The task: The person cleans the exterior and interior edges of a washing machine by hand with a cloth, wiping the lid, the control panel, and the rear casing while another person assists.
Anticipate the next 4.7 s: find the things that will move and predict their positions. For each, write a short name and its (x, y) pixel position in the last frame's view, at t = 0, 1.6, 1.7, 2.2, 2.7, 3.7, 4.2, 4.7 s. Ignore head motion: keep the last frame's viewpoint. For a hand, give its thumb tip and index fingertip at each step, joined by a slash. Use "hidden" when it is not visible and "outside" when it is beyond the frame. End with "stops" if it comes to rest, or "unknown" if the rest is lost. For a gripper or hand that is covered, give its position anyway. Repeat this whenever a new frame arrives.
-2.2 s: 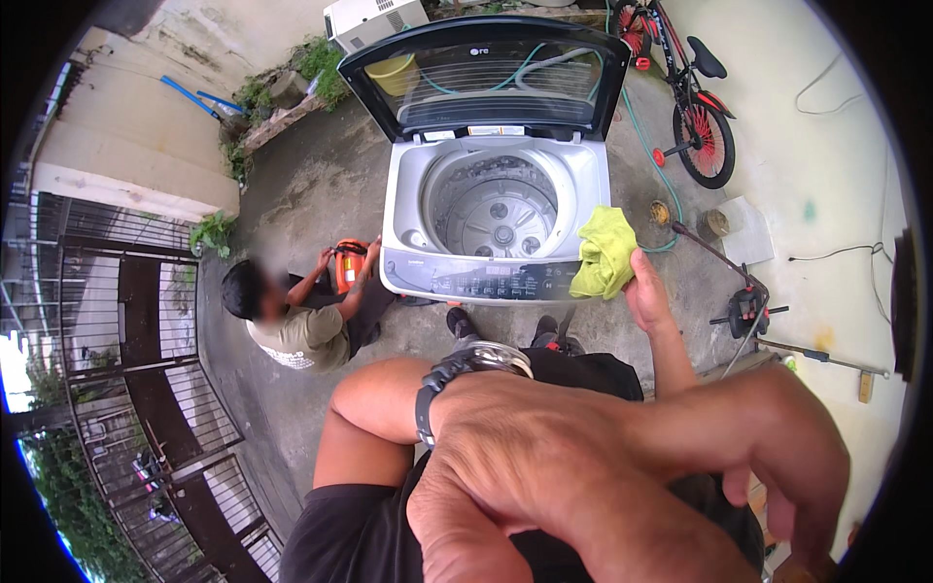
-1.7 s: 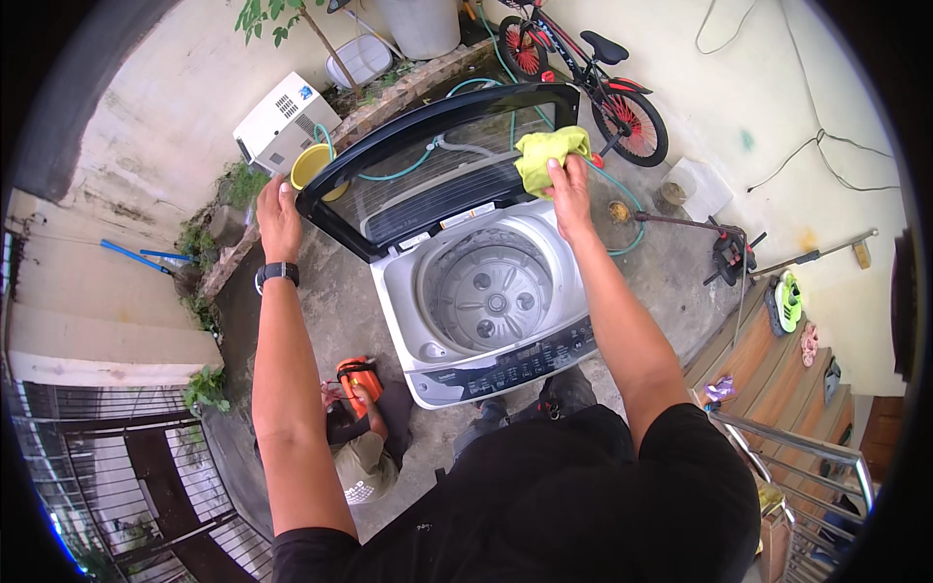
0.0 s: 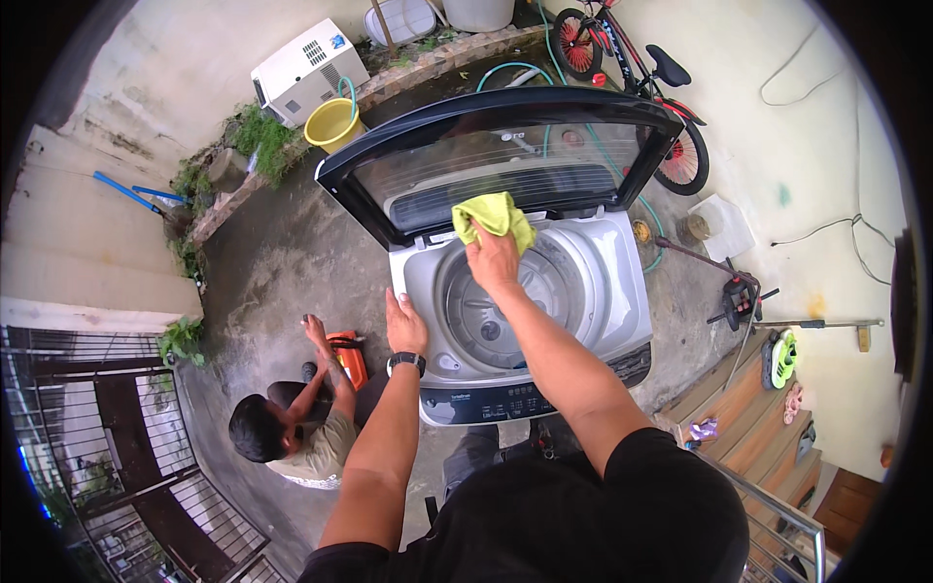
yellow-green cleaning cloth: (491, 219) (402, 236) (401, 241) (439, 264) (411, 249) (406, 241) (518, 228) (579, 215)
right hand: (472, 241)/(473, 216) (412, 254)/(407, 222) (410, 257)/(403, 222) (445, 264)/(434, 248) (412, 256)/(407, 231) (403, 266)/(391, 252) (538, 233)/(527, 212) (583, 237)/(583, 213)

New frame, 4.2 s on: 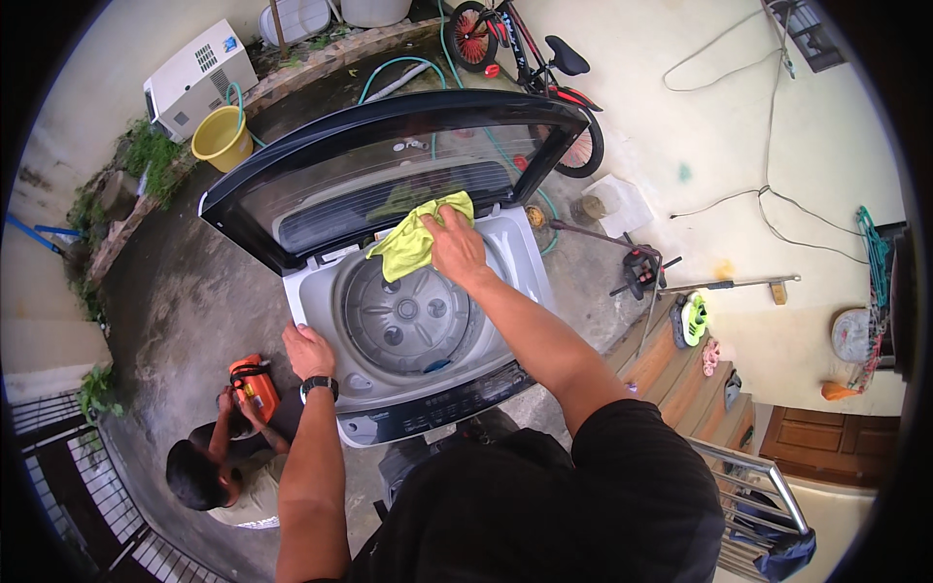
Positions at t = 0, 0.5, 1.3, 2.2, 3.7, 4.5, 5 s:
yellow-green cleaning cloth: (415, 236) (477, 217) (495, 233) (453, 224) (385, 249) (273, 274) (507, 225)
right hand: (437, 240)/(423, 219) (482, 238)/(481, 214) (507, 235)/(500, 213) (471, 231)/(464, 207) (414, 240)/(398, 227) (307, 274)/(289, 249) (531, 221)/(523, 202)

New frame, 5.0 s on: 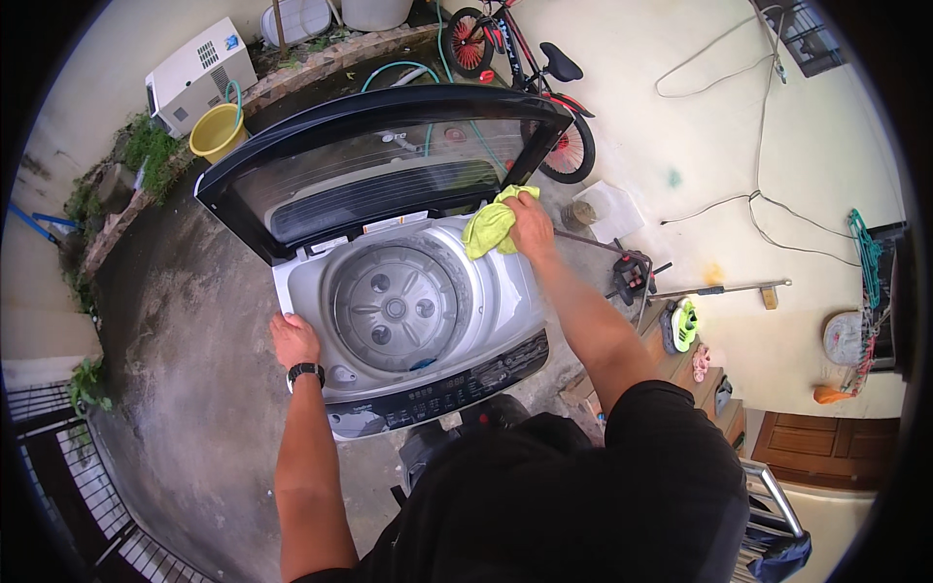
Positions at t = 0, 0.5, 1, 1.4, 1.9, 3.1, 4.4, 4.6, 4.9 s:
yellow-green cleaning cloth: (494, 223) (507, 224) (495, 253) (416, 243) (338, 267) (490, 244) (573, 231) (547, 242) (464, 260)
dark glass washing machine lid: (383, 163) (383, 163) (383, 163) (383, 163) (383, 163) (417, 158) (405, 293) stops
left hand: (289, 314)/(283, 313) (288, 315)/(282, 314) (287, 315)/(282, 317) (288, 315)/(283, 313) (287, 314)/(281, 312) (445, 121)/(421, 82) (457, 361)/(415, 387) (448, 372)/(414, 390) (435, 382)/(412, 404)
right hand: (518, 219)/(510, 200) (516, 243)/(515, 217) (494, 258)/(514, 227) (426, 237)/(446, 216) (340, 263)/(355, 242) (505, 257)/(495, 238) (589, 220)/(570, 202) (564, 250)/(542, 228) (484, 302)/(446, 278)

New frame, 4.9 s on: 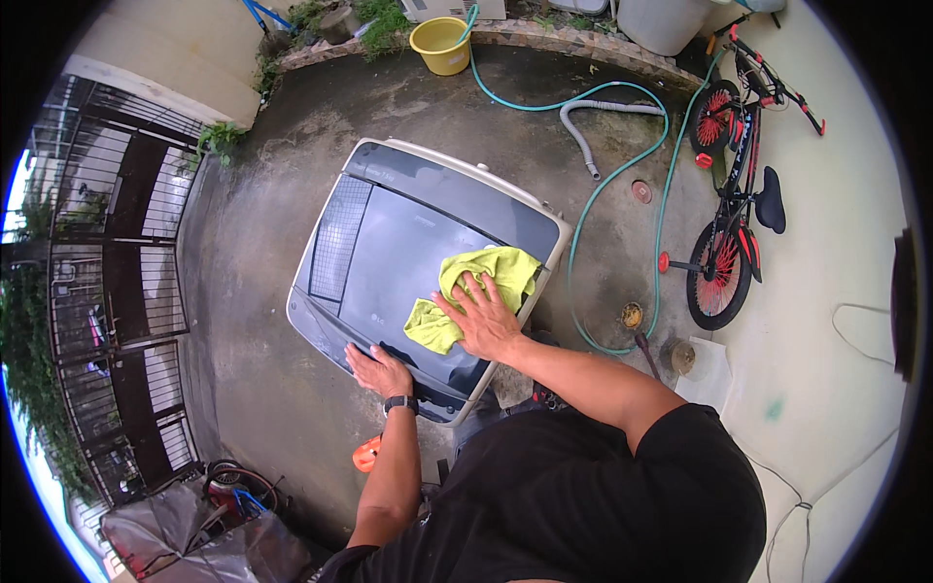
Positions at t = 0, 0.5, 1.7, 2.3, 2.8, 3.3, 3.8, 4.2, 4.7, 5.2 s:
yellow-green cleaning cloth: (469, 291) (443, 231) (300, 258) (370, 133) (489, 218) (453, 327) (538, 232) (566, 224) (575, 132) (563, 131)
left hand: (373, 348)/(348, 344) (376, 353)/(353, 350) (370, 345)/(348, 347) (370, 353)/(352, 351) (369, 349)/(351, 347) (361, 346)/(342, 345) (499, 385)/(491, 371) (505, 243)/(490, 233) (514, 233)/(494, 227) (518, 237)/(497, 227)
right hand: (453, 335)/(436, 291) (458, 292)/(428, 246) (305, 307)/(292, 297) (366, 163)/(358, 148) (485, 257)/(461, 236) (458, 367)/(437, 352) (528, 271)/(521, 245) (578, 237)/(566, 223) (575, 110)/(557, 128) (545, 114)/(536, 134)

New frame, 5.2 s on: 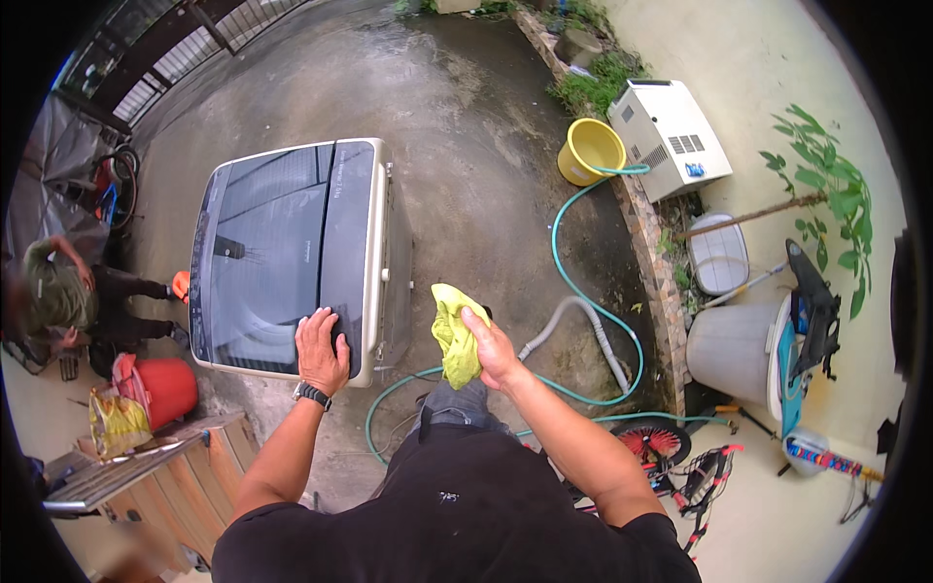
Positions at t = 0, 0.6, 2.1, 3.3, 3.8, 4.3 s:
yellow-green cleaning cloth: (458, 335) (409, 175) (395, 218) (384, 253) (388, 234) (380, 248)
left hand: (337, 340)/(332, 318) (333, 347)/(326, 322) (278, 374)/(264, 360) (290, 345)/(271, 356) (292, 346)/(262, 359) (295, 343)/(264, 355)
right hand: (462, 310)/(443, 308) (410, 162)/(404, 165) (383, 248)/(380, 247) (385, 252)/(379, 243) (384, 235)/(379, 226) (384, 254)/(378, 244)

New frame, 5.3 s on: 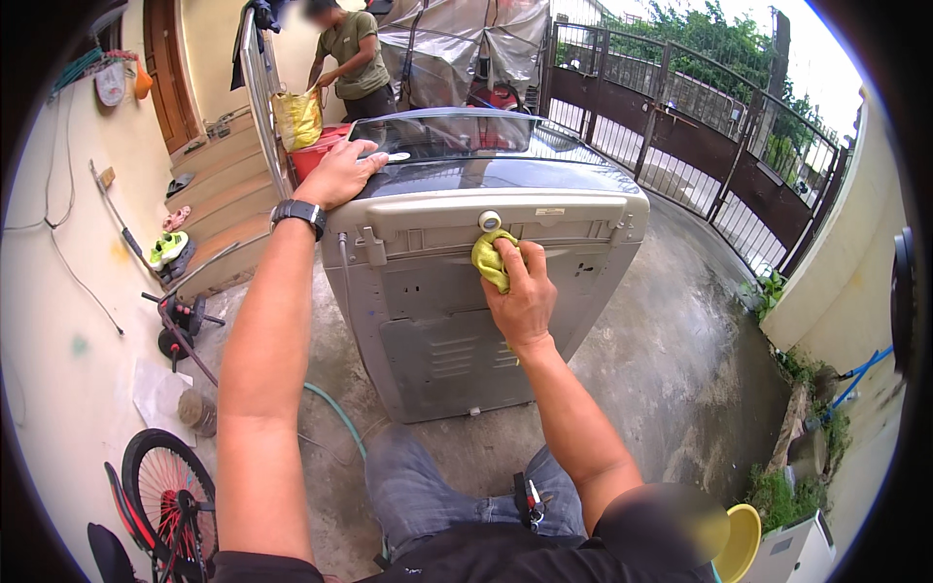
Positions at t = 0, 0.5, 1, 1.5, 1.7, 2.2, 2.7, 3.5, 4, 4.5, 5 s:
yellow-green cleaning cloth: (493, 259) (482, 273) (456, 263) (422, 293) (424, 288) (414, 283) (419, 276) (407, 272) (421, 289) (431, 277) (419, 289)
right hand: (482, 271)/(497, 245) (465, 274)/(474, 242) (457, 283)/(454, 236) (425, 303)/(420, 253) (426, 304)/(419, 254) (419, 299)/(411, 248) (425, 285)/(410, 243) (411, 290)/(404, 254) (422, 297)/(417, 250) (438, 289)/(443, 248) (419, 298)/(427, 255)

